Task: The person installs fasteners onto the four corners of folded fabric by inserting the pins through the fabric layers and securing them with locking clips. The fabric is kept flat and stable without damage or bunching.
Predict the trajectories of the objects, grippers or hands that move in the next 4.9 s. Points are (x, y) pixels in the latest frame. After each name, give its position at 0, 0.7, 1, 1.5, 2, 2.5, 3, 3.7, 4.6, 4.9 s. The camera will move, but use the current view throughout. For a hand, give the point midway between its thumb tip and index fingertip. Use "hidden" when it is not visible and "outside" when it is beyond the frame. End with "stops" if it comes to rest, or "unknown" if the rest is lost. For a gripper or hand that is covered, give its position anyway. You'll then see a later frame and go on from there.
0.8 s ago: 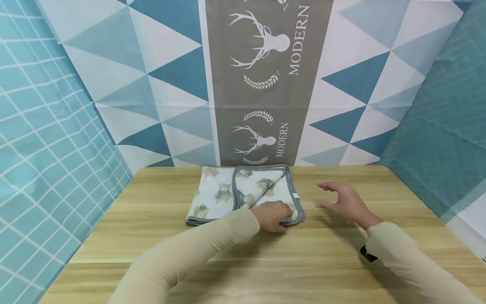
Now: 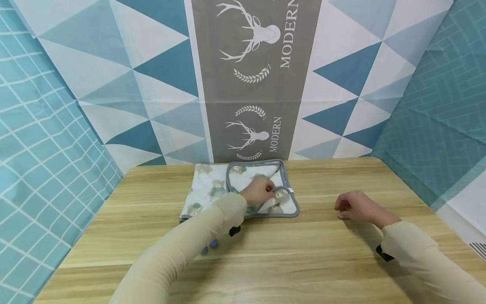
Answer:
left hand: (271, 195) (250, 171) (247, 172) (247, 174) (244, 169) (249, 171) (254, 175) (259, 179) (260, 186) (240, 205)
right hand: (334, 215) (338, 216) (345, 217) (340, 216) (308, 197) (268, 179) (264, 180) (263, 180) (267, 185) (268, 185)

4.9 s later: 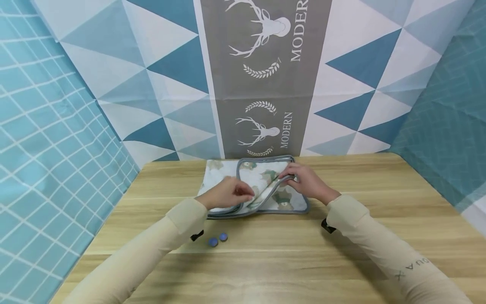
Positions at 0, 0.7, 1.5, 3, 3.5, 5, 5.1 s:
round blue fastener: (223, 237) (224, 235) (264, 176) (272, 179) (273, 181) hidden hidden
left hand: (249, 201) (221, 241) (261, 175) (271, 179) (271, 181) (274, 187) (270, 180)
right hand: (278, 181) (280, 184) (274, 184) (273, 184) (274, 185) (282, 183) (288, 179)

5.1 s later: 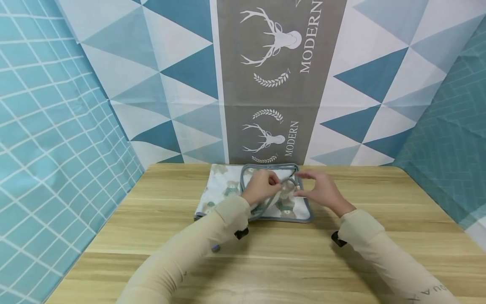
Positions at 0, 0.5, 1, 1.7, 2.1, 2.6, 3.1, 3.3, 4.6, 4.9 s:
folded white bear-print cloth with grey trim: (253, 193) (258, 193) (258, 192) (254, 191) (254, 190) (253, 190) (246, 187) stops
left hand: (276, 186) (236, 176) (242, 178) (293, 223) (288, 216) (290, 211) (278, 175) (276, 172) (282, 174) (284, 176)
right hand: (293, 185) (329, 173) (339, 183) (361, 221) (362, 228) (346, 218) (307, 195) (295, 187) (288, 173) (287, 173)

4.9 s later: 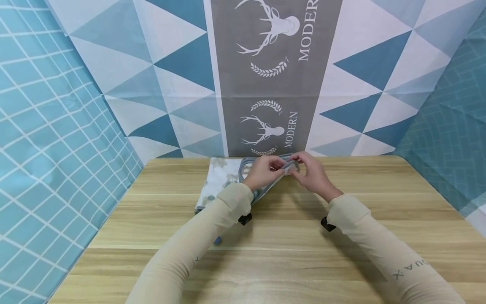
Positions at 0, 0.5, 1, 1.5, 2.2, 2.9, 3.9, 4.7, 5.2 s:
round blue fastener: (217, 241) (217, 241) (217, 241) (217, 233) (261, 165) (282, 164) (285, 166) (289, 169) (290, 173)
left hand: (283, 169) (274, 172) (222, 229) (214, 239) (258, 166) (280, 165) (282, 166) (260, 158) (204, 196)
right hand: (286, 166) (286, 175) (288, 175) (289, 176) (288, 173) (285, 173) (286, 174) (289, 176) (291, 179)

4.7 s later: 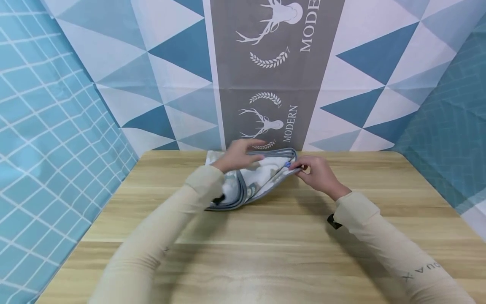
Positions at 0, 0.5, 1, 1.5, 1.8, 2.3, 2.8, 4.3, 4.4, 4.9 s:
round blue fastener: (288, 165) (289, 169) (292, 172) (296, 193) (295, 196) (295, 196) (295, 196) hidden hidden hidden
left hand: (259, 153) (201, 191) (206, 198) stops
right hand: (288, 172) (290, 174) (293, 177) (300, 200) (300, 204) (256, 161) (245, 161) (299, 182) (299, 184) (261, 168)

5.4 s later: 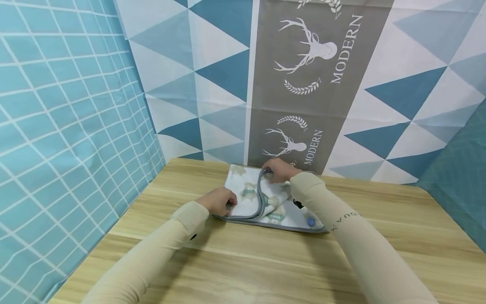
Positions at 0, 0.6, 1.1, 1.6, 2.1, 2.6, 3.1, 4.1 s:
right hand: (263, 176) (272, 176) (311, 188) (316, 193) (293, 172) (267, 170) (267, 170) (326, 190)

